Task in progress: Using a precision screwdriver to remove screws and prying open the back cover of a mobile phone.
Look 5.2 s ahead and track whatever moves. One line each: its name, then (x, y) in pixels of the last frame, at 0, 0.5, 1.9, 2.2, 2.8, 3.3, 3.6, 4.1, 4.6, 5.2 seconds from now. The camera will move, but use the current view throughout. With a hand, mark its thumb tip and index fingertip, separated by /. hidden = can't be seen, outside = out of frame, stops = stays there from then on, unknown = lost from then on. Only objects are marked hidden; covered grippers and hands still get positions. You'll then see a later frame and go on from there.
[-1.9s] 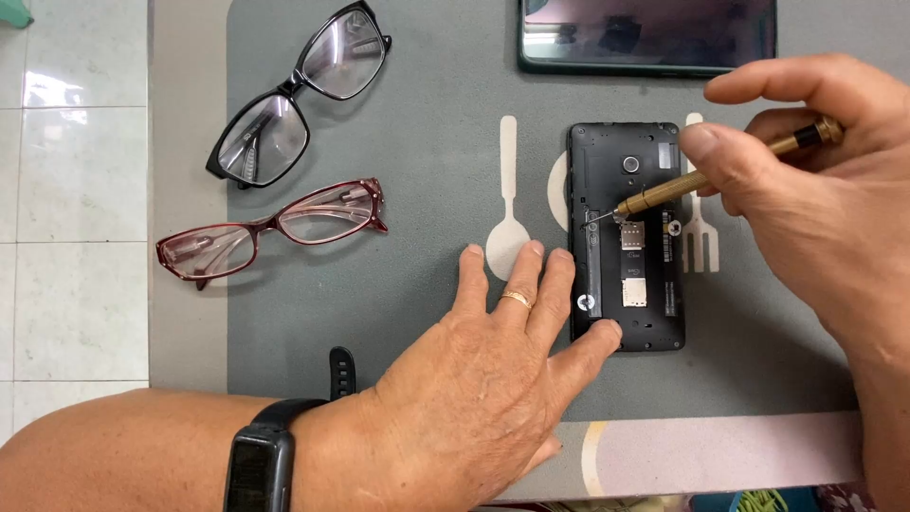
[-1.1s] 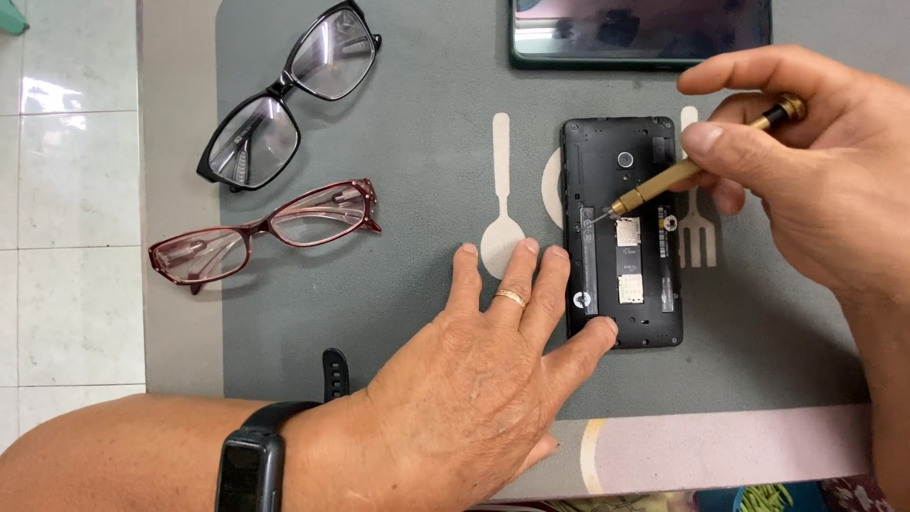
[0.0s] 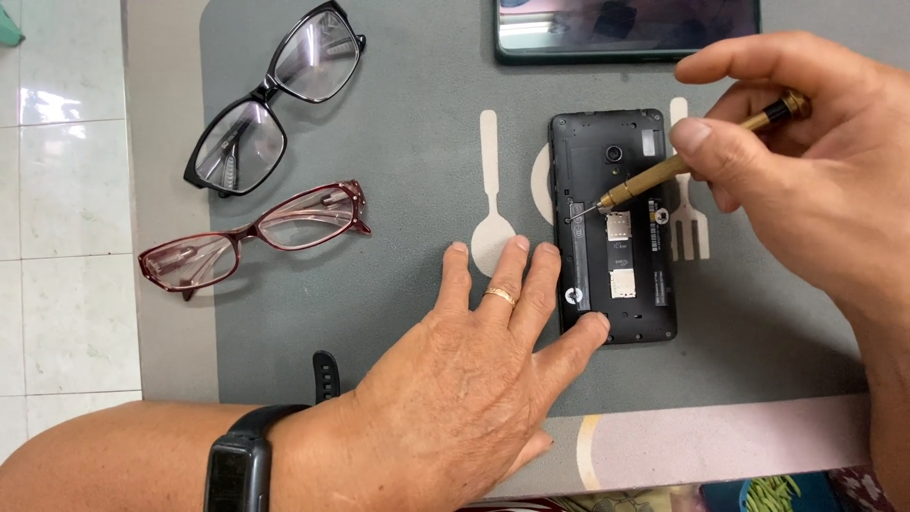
gold precision screwdriver: (674, 166) (624, 178) (588, 216) (589, 217) (627, 201) (631, 202) (633, 202) (638, 203) (591, 219) (585, 225)
right hand: (684, 121)/(684, 70) (648, 121)/(621, 56) (620, 165)/(570, 142) (626, 166)/(581, 140) (610, 186)/(564, 133) (603, 181)/(554, 174) (622, 183)/(554, 174) (584, 186)/(588, 129) (629, 161)/(586, 169) (634, 203)/(546, 216)

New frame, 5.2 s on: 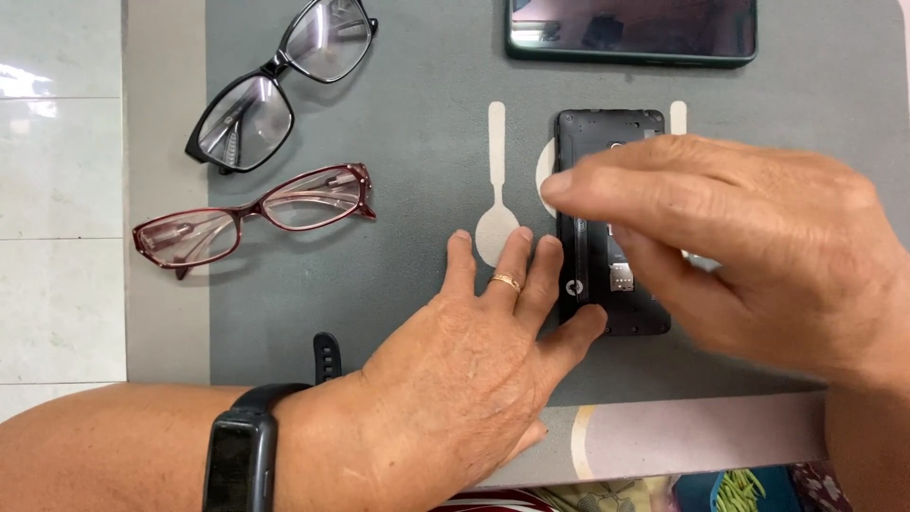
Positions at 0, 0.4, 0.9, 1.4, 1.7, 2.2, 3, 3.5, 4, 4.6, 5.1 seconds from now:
gold precision screwdriver: (592, 212) (589, 216) (642, 197) (592, 215) (602, 210) (619, 202) (593, 211) hidden hidden hidden (608, 212)
right hand: (641, 192)/(558, 200) (620, 180)/(568, 175) (605, 207)/(596, 129) (660, 194)/(573, 177) (646, 204)/(561, 185) (604, 191)/(599, 142) (624, 184)/(603, 150) (645, 193)/(558, 189) (625, 198)/(570, 192) (631, 201)/(563, 200) (657, 205)/(617, 197)

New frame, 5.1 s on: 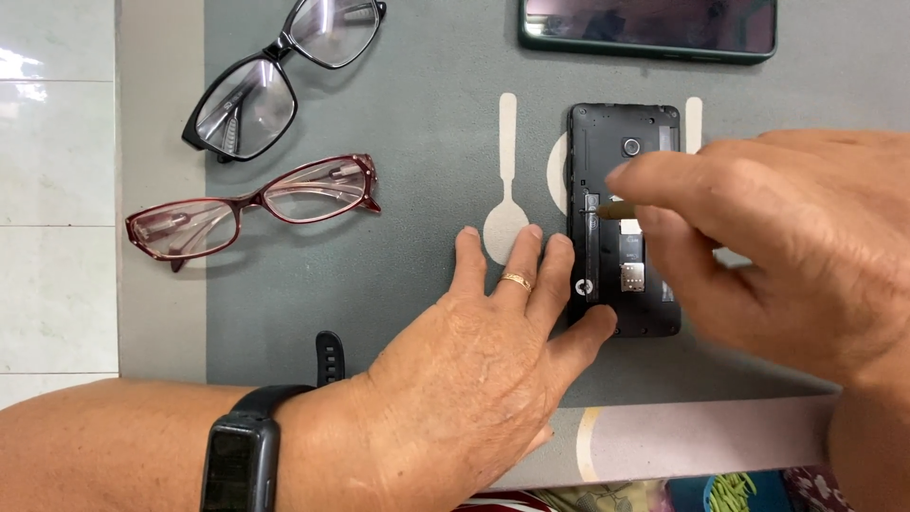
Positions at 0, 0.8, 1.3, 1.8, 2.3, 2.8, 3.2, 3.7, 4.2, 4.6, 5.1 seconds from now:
gold precision screwdriver: (621, 210) (645, 203) (626, 207) (650, 200) (609, 210) (658, 196) (627, 205) (614, 215) (617, 208) (632, 211) (620, 208)
left hand: (544, 418)/(600, 302) (546, 426)/(600, 301) (548, 421)/(594, 307) (546, 418)/(597, 303) (527, 441)/(601, 318) (499, 494)/(597, 322) (505, 498)/(606, 317) (525, 477)/(614, 313) (523, 464)/(601, 312) (567, 393)/(624, 317) (575, 403)/(609, 299)
right hand: (674, 204)/(631, 195) (632, 185)/(619, 147) (652, 184)/(621, 146) (641, 197)/(624, 145) (636, 180)/(616, 156) (610, 189)/(630, 129) (649, 162)/(644, 139) (680, 194)/(600, 171) (636, 179)/(634, 142) (585, 214)/(603, 153) (660, 171)/(634, 157)

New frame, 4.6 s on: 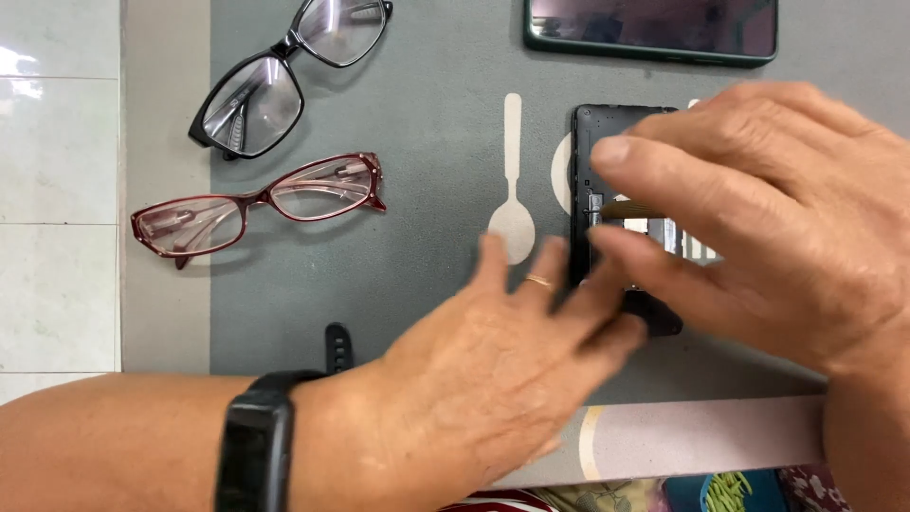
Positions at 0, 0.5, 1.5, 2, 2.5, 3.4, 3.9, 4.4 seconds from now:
gold precision screwdriver: (640, 209) (627, 206) (620, 208) (634, 209) (613, 210) (635, 207) (660, 200) (629, 209)
left hand: (571, 391)/(629, 315) (578, 400)/(613, 298) (565, 392)/(609, 297) (564, 389)/(606, 301) (564, 386)/(611, 297) (561, 405)/(605, 303) (565, 401)/(609, 300) (563, 400)/(610, 296)
right hand: (592, 212)/(612, 151) (667, 170)/(642, 156) (644, 185)/(630, 145) (659, 185)/(614, 158) (635, 188)/(630, 144) (665, 177)/(617, 147) (664, 186)/(634, 134) (680, 178)/(632, 147)

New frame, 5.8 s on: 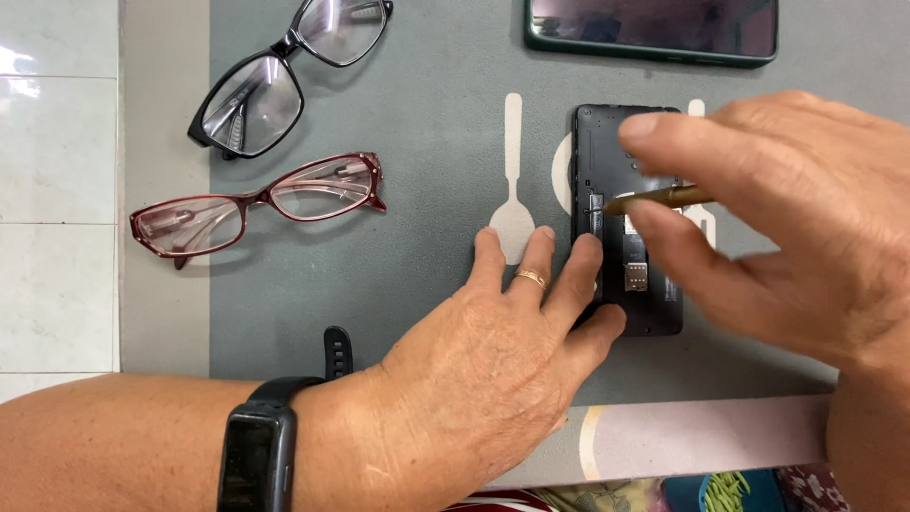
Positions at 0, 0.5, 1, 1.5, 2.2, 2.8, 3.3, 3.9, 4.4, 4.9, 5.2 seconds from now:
gold precision screwdriver: (664, 196) (621, 218) (630, 212) (638, 204) (652, 167) (642, 187) (614, 204) (637, 196) (634, 191) (623, 202) (656, 183)
left hand: (563, 383)/(609, 296) (584, 404)/(666, 313) (566, 374)/(611, 313) (572, 373)/(615, 310) (570, 383)/(613, 314) (563, 369)/(602, 316) (563, 371)/(595, 323) (587, 412)/(626, 305) (572, 379)/(618, 310) (569, 375)/(609, 318) (573, 377)/(615, 314)
right hand: (635, 193)/(641, 127) (625, 222)/(617, 174) (693, 186)/(619, 169) (691, 179)/(626, 143) (637, 135)/(585, 125) (669, 171)/(576, 135) (616, 137)/(593, 114) (693, 138)/(607, 132) (678, 142)/(610, 106) (676, 167)/(585, 154) (686, 167)/(603, 126)

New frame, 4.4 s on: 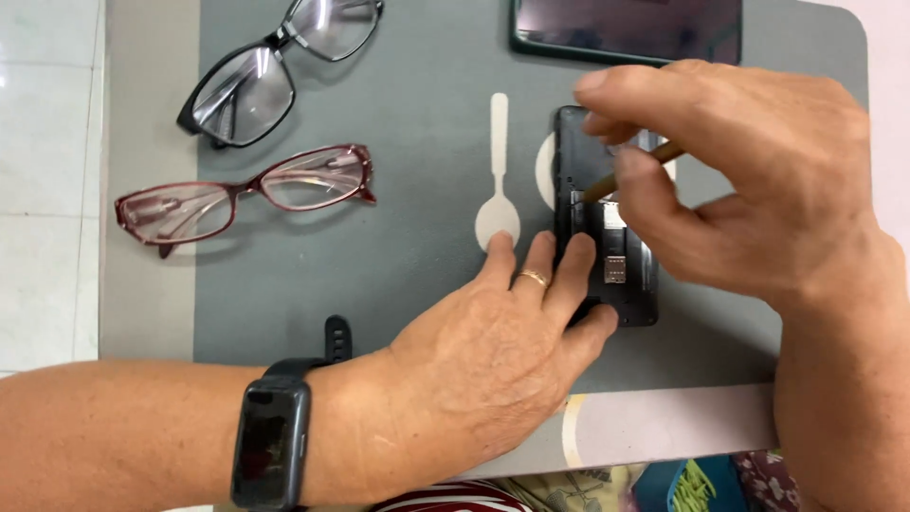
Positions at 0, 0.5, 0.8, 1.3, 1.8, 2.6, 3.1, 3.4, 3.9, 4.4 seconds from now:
gold precision screwdriver: (614, 181) (605, 191) (635, 173) (599, 197) (602, 196) (619, 187) (661, 155) (641, 179) (620, 185) (622, 188)
left hand: (556, 365)/(600, 298) (554, 361)/(591, 305) (557, 363)/(597, 302) (559, 376)/(598, 300) (553, 390)/(593, 300) (544, 362)/(598, 299) (557, 377)/(603, 297) (579, 334)/(651, 299) (565, 381)/(606, 300) (552, 369)/(602, 301)
right hand: (654, 136)/(593, 100) (652, 159)/(570, 144) (661, 159)/(586, 118) (625, 127)/(591, 127) (632, 141)/(571, 141) (654, 178)/(577, 149) (638, 131)/(606, 100) (576, 205)/(583, 114) (647, 118)/(616, 117) (676, 158)/(612, 143)

